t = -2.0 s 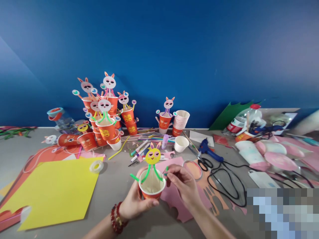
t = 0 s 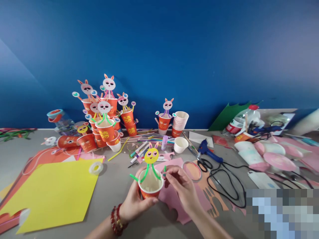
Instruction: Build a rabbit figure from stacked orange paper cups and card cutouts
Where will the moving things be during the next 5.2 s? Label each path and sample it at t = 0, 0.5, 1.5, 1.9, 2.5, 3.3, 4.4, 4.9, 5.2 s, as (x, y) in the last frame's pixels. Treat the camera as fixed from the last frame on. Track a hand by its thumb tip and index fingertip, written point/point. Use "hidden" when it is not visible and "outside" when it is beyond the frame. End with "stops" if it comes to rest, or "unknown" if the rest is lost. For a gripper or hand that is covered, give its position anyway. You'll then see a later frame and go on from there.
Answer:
orange paper cup puppet with yellow rabbit face and green straws: (151, 181) (150, 181) (151, 181) (144, 179) (122, 178) (116, 178) stops
thin roll of white double-sided tape: (192, 171) (192, 171) (192, 171) (192, 171) (192, 171) (192, 171) (161, 198) (153, 185) (158, 183)
small pink paper circle with teal heart: (164, 175) (173, 169) (170, 165) (161, 182) (160, 185) hidden hidden hidden hidden
left hand: (156, 199)/(149, 166) (156, 198)/(149, 165) (157, 195)/(149, 166) (148, 183)/(142, 163) (125, 174)/(118, 166) (157, 184)/(157, 189) (149, 186)/(159, 179) (154, 192)/(156, 190) (153, 196)/(160, 196)
right hand: (168, 174)/(167, 177) (176, 169)/(175, 170) (171, 162)/(172, 166) (164, 180)/(165, 183) (165, 182)/(163, 184) (159, 182)/(161, 185) (172, 203)/(172, 203) (163, 185)/(160, 175) (169, 178)/(166, 174)

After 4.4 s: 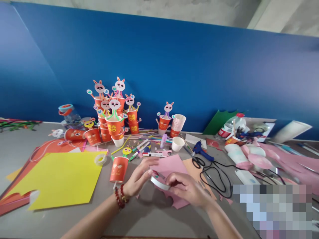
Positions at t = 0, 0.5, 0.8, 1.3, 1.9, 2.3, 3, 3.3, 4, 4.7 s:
thin roll of white double-sided tape: (160, 181) (154, 172) (158, 170) (153, 165) (155, 164) (154, 165) (155, 168) (148, 166) hidden hidden
left hand: (152, 170)/(159, 166) (155, 175)/(156, 176) (155, 177)/(160, 180) (157, 175)/(157, 177) (155, 173)/(159, 172) (154, 173)/(159, 173) (153, 172)/(156, 175) (148, 170)/(151, 174) (157, 173)/(159, 176) (159, 171)/(160, 174)
right hand: (169, 185)/(169, 186) (163, 171)/(160, 164) (167, 166)/(165, 164) (163, 173)/(162, 167) (164, 173)/(164, 172) (163, 174)/(162, 175) (164, 178)/(161, 179) (174, 165)/(174, 166) (171, 163)/(171, 164) (164, 168)/(165, 159)

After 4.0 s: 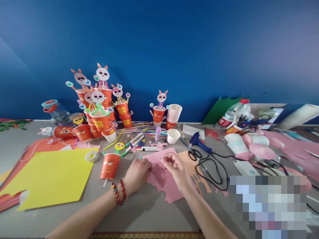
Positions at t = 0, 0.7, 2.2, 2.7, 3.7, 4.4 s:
thin roll of white double-sided tape: hidden hidden (130, 178) (130, 178) (133, 178) (150, 167)
left hand: (149, 169)/(152, 171) (149, 169)/(150, 170) (146, 172)/(148, 175) (148, 171)/(148, 176) (136, 191)/(137, 185) (149, 177)/(151, 177)
right hand: (162, 160)/(163, 160) (153, 166)/(157, 155) (151, 168)/(153, 170) (151, 168)/(153, 160) (156, 170)/(152, 172) (159, 172)/(155, 163)

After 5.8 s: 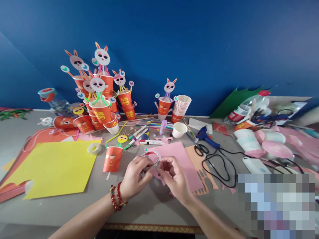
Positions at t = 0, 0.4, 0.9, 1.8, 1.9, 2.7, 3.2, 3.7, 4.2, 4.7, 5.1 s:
thin roll of white double-sided tape: (151, 160) (151, 159) (143, 154) (139, 172) stops
small pink paper circle with teal heart: (146, 150) (146, 150) (146, 150) hidden hidden (159, 162) (157, 162) stops
left hand: (150, 167)/(153, 168) (150, 169)/(153, 171) (144, 161)/(146, 163) (144, 148)/(145, 149) (143, 147)/(144, 149) (157, 163)/(158, 167) stops
right hand: (158, 168)/(160, 164) (159, 169)/(159, 172) (174, 156)/(174, 158) (163, 161)/(163, 161) (164, 161)/(163, 159) (162, 161)/(164, 151) (162, 162)/(163, 165) (159, 163)/(161, 165) (160, 163)/(161, 165) (159, 162)/(161, 165) (160, 163)/(159, 163)

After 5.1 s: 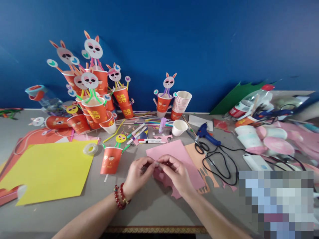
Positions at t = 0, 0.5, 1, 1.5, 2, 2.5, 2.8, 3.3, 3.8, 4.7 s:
left hand: (155, 163)/(156, 168) (155, 162)/(156, 166) (156, 164)/(156, 169) (156, 166)/(156, 169) (155, 166)/(156, 168) (154, 165)/(154, 170) (154, 167)/(154, 171) (153, 171)/(156, 171) stops
right hand: (160, 163)/(159, 163) (160, 164)/(160, 159) (159, 162)/(161, 168) (159, 162)/(162, 168) (161, 161)/(163, 167) (163, 162)/(162, 159) (163, 165)/(159, 167) (162, 167)/(159, 170) stops

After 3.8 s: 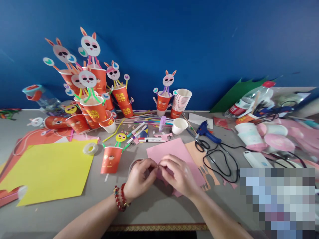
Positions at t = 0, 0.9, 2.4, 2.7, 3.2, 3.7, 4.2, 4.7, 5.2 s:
left hand: (155, 169)/(156, 173) (154, 170)/(157, 172) (155, 164)/(156, 167) (157, 165)/(157, 168) (157, 164)/(156, 169) (156, 163)/(154, 168) (153, 161)/(152, 165) stops
right hand: (163, 166)/(161, 170) (163, 167)/(159, 170) (163, 165)/(161, 164) (160, 166)/(162, 163) (158, 171)/(157, 166) (159, 167)/(159, 167) (161, 172)/(155, 165) (160, 167)/(160, 169) (161, 163)/(164, 168)

